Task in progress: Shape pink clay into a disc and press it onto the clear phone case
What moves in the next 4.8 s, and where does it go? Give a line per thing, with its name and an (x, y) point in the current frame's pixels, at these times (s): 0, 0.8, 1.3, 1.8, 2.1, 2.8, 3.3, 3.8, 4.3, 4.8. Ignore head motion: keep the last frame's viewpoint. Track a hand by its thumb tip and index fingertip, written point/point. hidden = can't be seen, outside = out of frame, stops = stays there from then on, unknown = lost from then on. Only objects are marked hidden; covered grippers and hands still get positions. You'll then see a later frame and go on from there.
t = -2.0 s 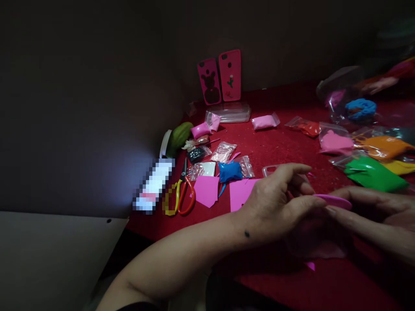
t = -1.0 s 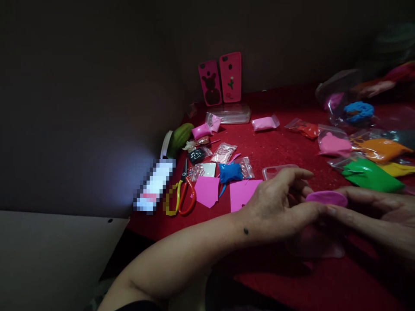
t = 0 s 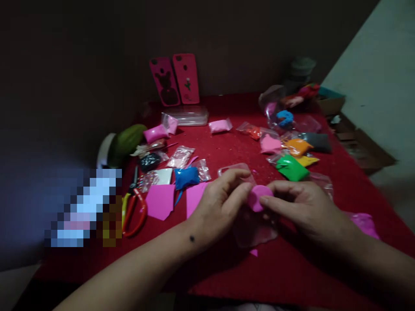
left hand: (254, 187)/(256, 179) (263, 192)/(258, 178) (260, 191)/(253, 173) (260, 191)/(254, 174) (261, 191)/(255, 173) (259, 193)/(257, 174) (257, 194)/(255, 175) (262, 194)/(253, 172) (268, 207)/(260, 178) (273, 210)/(262, 179)
right hand: (254, 198)/(258, 210) (259, 186)/(262, 204) (255, 192)/(259, 201) (253, 204)/(258, 208) (257, 205)/(260, 211) (253, 209)/(257, 213) (258, 206)/(259, 210) (257, 194)/(261, 208) (260, 189)/(264, 202) (261, 186)/(258, 192)

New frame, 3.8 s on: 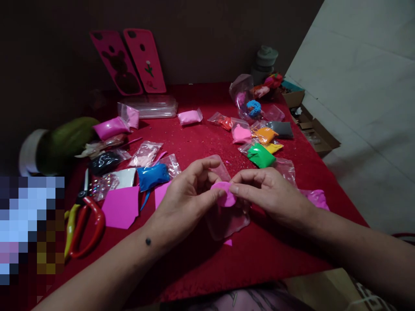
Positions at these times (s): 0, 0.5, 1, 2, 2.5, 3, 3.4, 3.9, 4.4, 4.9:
left hand: (230, 186)/(222, 164) (236, 197)/(229, 169) (240, 201)/(230, 170) (226, 183)/(219, 163) (231, 184)/(221, 164) (233, 189)/(224, 166) (229, 181)/(221, 164) (226, 182)/(218, 163) (225, 182)/(218, 165) (229, 185)/(219, 167)
right hand: (225, 187)/(230, 200) (227, 181)/(233, 193) (228, 177)/(227, 184) (222, 183)/(225, 186) (220, 199)/(224, 182) (223, 206)/(220, 181) (223, 197)/(221, 179) (222, 194)/(221, 177) (226, 185)/(223, 177) (227, 181)/(224, 177)

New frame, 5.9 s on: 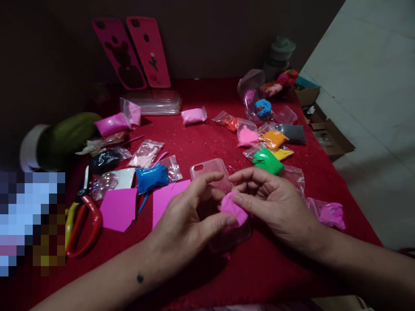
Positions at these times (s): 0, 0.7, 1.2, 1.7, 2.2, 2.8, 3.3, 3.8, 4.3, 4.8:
pink clay disc: (234, 209) (234, 215) (230, 215) (227, 215) (226, 217) (227, 215) (224, 211) (226, 205) (228, 202) (222, 203)
left hand: (239, 213)/(228, 180) (230, 199)/(228, 182) (223, 197)/(225, 181) (222, 195)/(221, 179) (227, 200)/(224, 177) (229, 197)/(225, 173) (228, 194)/(224, 171) (228, 195)/(221, 172) (230, 200)/(221, 169) (228, 196)/(220, 170)
right hand: (228, 196)/(228, 182) (232, 192)/(228, 184) (228, 203)/(225, 185) (229, 207)/(225, 188) (226, 213)/(221, 190) (224, 211)/(220, 191) (225, 213)/(219, 194) (230, 198)/(226, 187) (230, 200)/(228, 186) (225, 213)/(223, 188)

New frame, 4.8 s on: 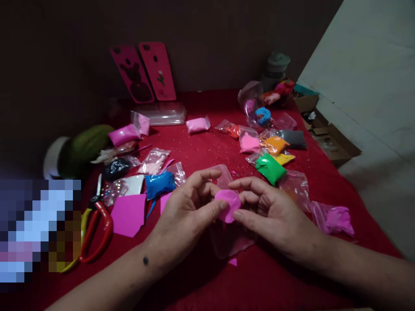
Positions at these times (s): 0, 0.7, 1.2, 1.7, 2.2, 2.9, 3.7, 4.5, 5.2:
pink clay disc: (228, 206) (232, 210) (237, 209) (238, 206) (239, 206) (233, 209) (233, 209) (227, 205) (232, 209)
left hand: (233, 198)/(224, 175) (245, 218)/(231, 183) (248, 218)/(232, 182) (251, 218)/(230, 180) (243, 208)/(227, 174) (233, 199)/(225, 177) (236, 201)/(226, 176) (237, 199)/(226, 175) (237, 202)/(228, 181)
right hand: (231, 215)/(228, 192) (230, 207)/(229, 189) (233, 201)/(233, 185) (235, 199)/(237, 182) (240, 195)/(237, 182) (235, 199)/(234, 185) (237, 198)/(235, 184) (233, 202)/(234, 185) (232, 201)/(235, 184)

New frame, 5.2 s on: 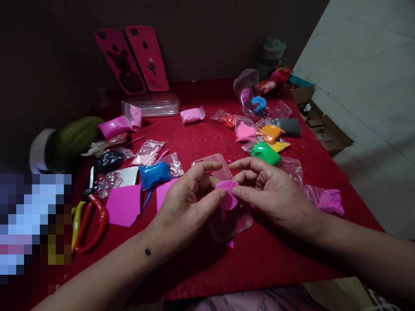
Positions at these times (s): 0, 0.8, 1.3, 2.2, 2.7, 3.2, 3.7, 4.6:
pink clay disc: (227, 194) (226, 190) (228, 190) (226, 192) (225, 190) (228, 187) (231, 185) (233, 199)
left hand: (232, 187)/(223, 168) (232, 191)/(223, 165) (233, 194)/(225, 165) (237, 196)/(225, 163) (236, 200)/(229, 165) (243, 198)/(225, 161) (240, 207)/(224, 160) (232, 193)/(224, 164)
right hand: (227, 186)/(230, 171) (226, 188)/(230, 172) (227, 194)/(227, 179) (231, 187)/(228, 172) (233, 181)/(230, 167) (234, 183)/(234, 167) (236, 180)/(237, 164) (230, 185)/(230, 182)

